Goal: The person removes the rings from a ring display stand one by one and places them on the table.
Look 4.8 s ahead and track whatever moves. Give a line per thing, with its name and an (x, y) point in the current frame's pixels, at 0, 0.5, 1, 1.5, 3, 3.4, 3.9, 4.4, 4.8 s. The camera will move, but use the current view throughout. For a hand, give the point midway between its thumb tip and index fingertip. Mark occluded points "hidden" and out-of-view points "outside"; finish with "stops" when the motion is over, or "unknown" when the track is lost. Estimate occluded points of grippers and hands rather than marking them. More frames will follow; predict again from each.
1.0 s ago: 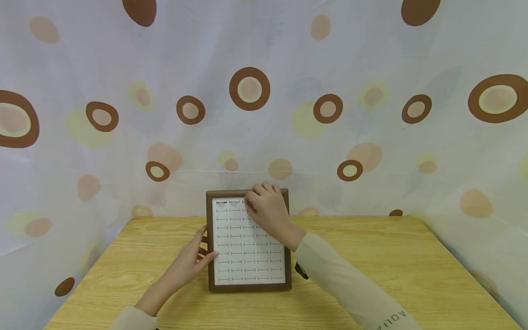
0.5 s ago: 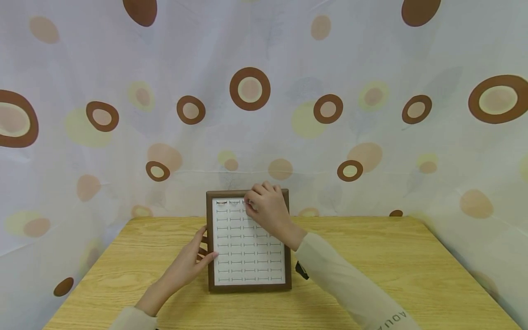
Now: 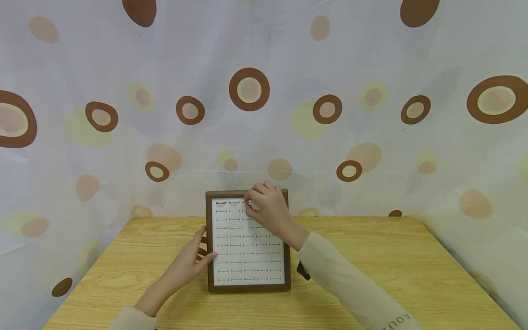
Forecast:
thin silver ring: (250, 203) (256, 204) (285, 211) (303, 234) (304, 259) stops
right hand: (253, 200) (264, 202) (293, 211) (307, 232) (308, 257) (308, 249) (308, 227) (295, 220) (279, 220)

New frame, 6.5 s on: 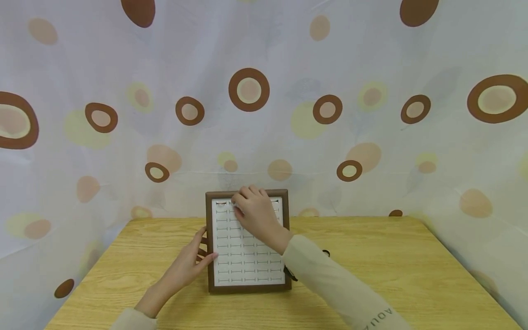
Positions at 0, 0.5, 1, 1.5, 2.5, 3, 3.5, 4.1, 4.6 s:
sparkly silver ring: (233, 204) (233, 204) (234, 204) (235, 204) (239, 207) (265, 214) (300, 229) (311, 255) (308, 270)
right hand: (242, 203) (242, 201) (242, 201) (242, 202) (247, 203) (273, 212) (304, 227) (314, 251) (313, 263)

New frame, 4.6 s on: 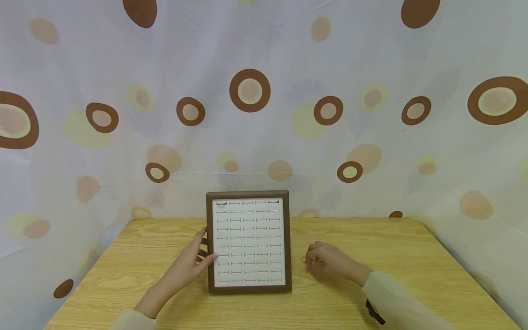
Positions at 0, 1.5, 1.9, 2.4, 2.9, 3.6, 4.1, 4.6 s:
right hand: (313, 264) (302, 233) (286, 223) (259, 219) (240, 209) (228, 203) stops

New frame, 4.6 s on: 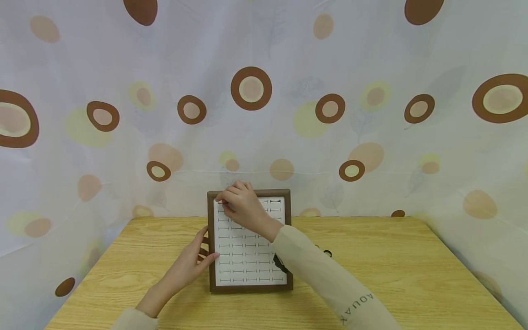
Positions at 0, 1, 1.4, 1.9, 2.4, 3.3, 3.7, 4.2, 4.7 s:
dark bronze ring: (223, 203) (222, 202) (222, 203) (222, 203) (228, 207) (288, 224) (312, 239) (319, 262) (316, 269)
right hand: (228, 201) (229, 202) (229, 202) (230, 202) (237, 205) (293, 223) (315, 237) (323, 260) (321, 267)

